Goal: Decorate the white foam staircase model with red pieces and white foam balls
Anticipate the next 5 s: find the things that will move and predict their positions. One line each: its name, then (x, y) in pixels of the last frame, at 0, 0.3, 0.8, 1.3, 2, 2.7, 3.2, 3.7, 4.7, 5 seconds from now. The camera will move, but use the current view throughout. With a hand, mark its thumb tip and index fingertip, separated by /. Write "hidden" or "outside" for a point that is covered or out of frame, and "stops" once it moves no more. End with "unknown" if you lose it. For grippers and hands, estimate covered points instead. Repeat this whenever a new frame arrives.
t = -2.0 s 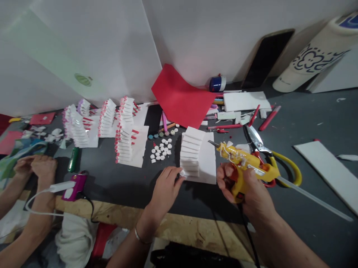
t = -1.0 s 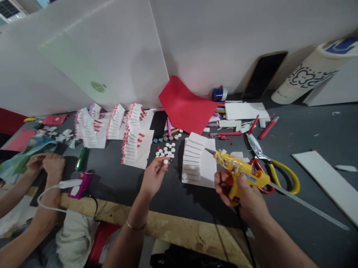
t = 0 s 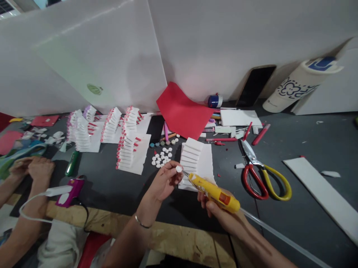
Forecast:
yellow hot glue gun: (214, 193) (213, 193) (211, 194) (212, 193) (212, 194) (220, 192) (221, 194) (222, 195) (221, 194) (220, 192)
red-trimmed white foam staircase: (131, 152) (131, 152) (131, 152) (131, 152) (131, 152) (129, 151) (129, 150) (129, 149) (122, 155) (115, 158)
left hand: (179, 170)/(178, 170) (180, 172)/(180, 172) (179, 172)/(179, 171) (180, 172)/(181, 173) (180, 173)/(180, 173) (141, 149)/(143, 148) (141, 146)/(143, 142) (141, 145)/(142, 143) (136, 164)/(135, 160) (122, 173)/(125, 168)
right hand: (204, 204)/(200, 203) (200, 204)/(205, 209) (200, 205)/(208, 209) (200, 203)/(208, 209) stops

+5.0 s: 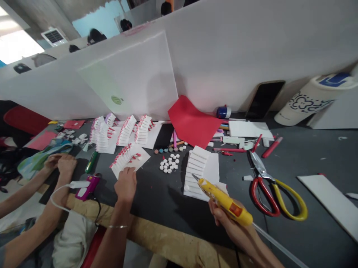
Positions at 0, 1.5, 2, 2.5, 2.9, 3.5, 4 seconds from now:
yellow hot glue gun: (224, 200) (312, 198) (305, 200) (302, 199) (295, 199) (268, 195) (235, 193)
red-trimmed white foam staircase: (129, 159) (66, 172) stops
red marker: (234, 150) hidden hidden (128, 171) (87, 165) stops
left hand: (134, 173)/(136, 169) (198, 142)/(197, 140) unknown
right hand: (210, 210)/(212, 216) (295, 195)/(276, 191) (287, 196)/(270, 194) (288, 197)/(270, 193) (279, 195)/(264, 193) (254, 196)/(243, 194) (221, 197)/(213, 193)

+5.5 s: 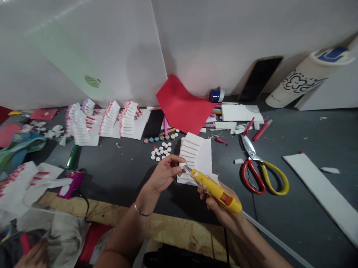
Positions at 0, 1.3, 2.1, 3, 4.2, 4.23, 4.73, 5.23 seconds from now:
yellow hot glue gun: (215, 190) (214, 192) (214, 192) (244, 180) (249, 178) stops
small white foam ball: (182, 166) (182, 165) (183, 166) (176, 159) (179, 169) stops
left hand: (184, 170)/(182, 165) (183, 170)/(181, 164) (185, 170)/(182, 165) (177, 163)/(176, 155) (178, 172)/(180, 172) (178, 172)/(180, 173) (177, 168)/(182, 171) (179, 168)/(181, 169)
right hand: (205, 201)/(199, 197) (201, 197)/(203, 200) (200, 195)/(206, 201) (232, 183)/(220, 185) (237, 181)/(224, 184) stops

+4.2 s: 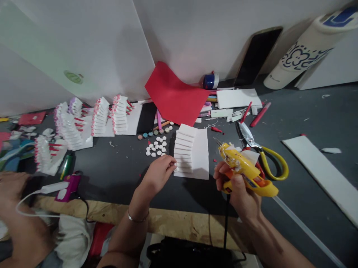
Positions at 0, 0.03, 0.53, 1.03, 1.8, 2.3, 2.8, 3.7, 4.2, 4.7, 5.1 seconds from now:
yellow hot glue gun: (245, 167) (245, 167) (246, 169) (247, 170) (244, 170) (222, 164) (224, 163) (234, 162) (236, 162) (233, 163) (223, 170)
small white foam ball: hidden hidden hidden hidden hidden hidden hidden (163, 157) (163, 157) (162, 158) (172, 155)
left hand: (174, 166)/(176, 167) (174, 166)/(176, 167) (172, 163)/(178, 165) (175, 163)/(177, 163) (173, 162)/(169, 163) (175, 163)/(173, 165) (169, 159)/(168, 161) (146, 153)/(148, 152) (163, 160)/(164, 156) (161, 161)/(164, 155) (174, 159)/(172, 153)
right hand: (233, 172)/(220, 176) (232, 172)/(220, 176) (231, 173)/(219, 176) (233, 174)/(221, 176) (231, 173)/(221, 177) (214, 170)/(204, 172) (216, 168)/(205, 171) (232, 165)/(217, 169) (231, 165)/(218, 169) (227, 167)/(214, 171) (215, 176)/(206, 178)

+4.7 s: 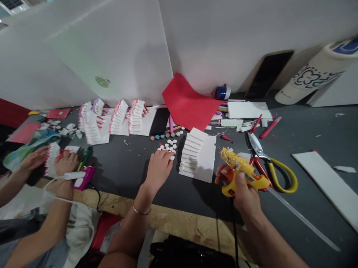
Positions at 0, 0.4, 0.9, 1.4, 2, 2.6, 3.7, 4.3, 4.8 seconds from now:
yellow hot glue gun: (242, 168) (232, 173) (215, 183) (216, 183) (217, 183) (214, 185) (215, 185) (220, 181) (220, 182)
small white foam ball: (172, 158) (183, 155) (187, 159) (184, 159) (185, 159) (186, 162) (186, 162) (187, 161) (186, 159)
left hand: (171, 161)/(175, 156) (185, 159)/(183, 154) (189, 163)/(187, 159) (186, 162)/(183, 157) (187, 164)/(185, 158) (189, 166)/(186, 160) (187, 165)/(185, 161) (189, 164)/(187, 158) (188, 163)/(186, 157)
right hand: (235, 171)/(222, 174) (224, 177)/(214, 179) (205, 188)/(203, 189) (205, 190)/(202, 189) (205, 188)/(204, 191) (202, 190)/(206, 195) (203, 188)/(209, 195) (207, 185)/(208, 191) (207, 187)/(208, 191)

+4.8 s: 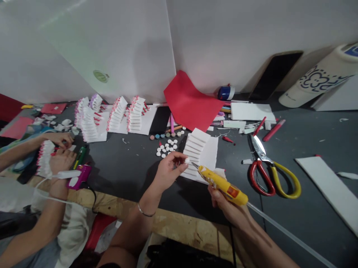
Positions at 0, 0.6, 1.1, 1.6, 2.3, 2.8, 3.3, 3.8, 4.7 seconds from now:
yellow hot glue gun: (222, 185) (221, 186) (233, 182) (235, 172) (231, 167) (232, 166) (232, 168) (253, 166) (289, 188)
small white foam ball: (187, 161) (188, 163) (177, 154) (178, 175) (181, 173) (180, 172) (181, 172) (184, 171) hidden
left hand: (189, 165)/(187, 159) (191, 167)/(188, 161) (179, 156)/(175, 155) (178, 179)/(180, 176) (180, 176)/(179, 174) (178, 175)/(179, 174) (179, 176)/(180, 173) (184, 181)/(182, 171) (119, 174)/(121, 172)
right hand: (209, 190)/(209, 195) (208, 191)/(208, 194) (221, 187)/(213, 189) (226, 174)/(217, 178) (224, 170)/(215, 177) (224, 170)/(217, 176) (225, 169)/(217, 177) (248, 165)/(235, 174) (295, 198)/(255, 185)

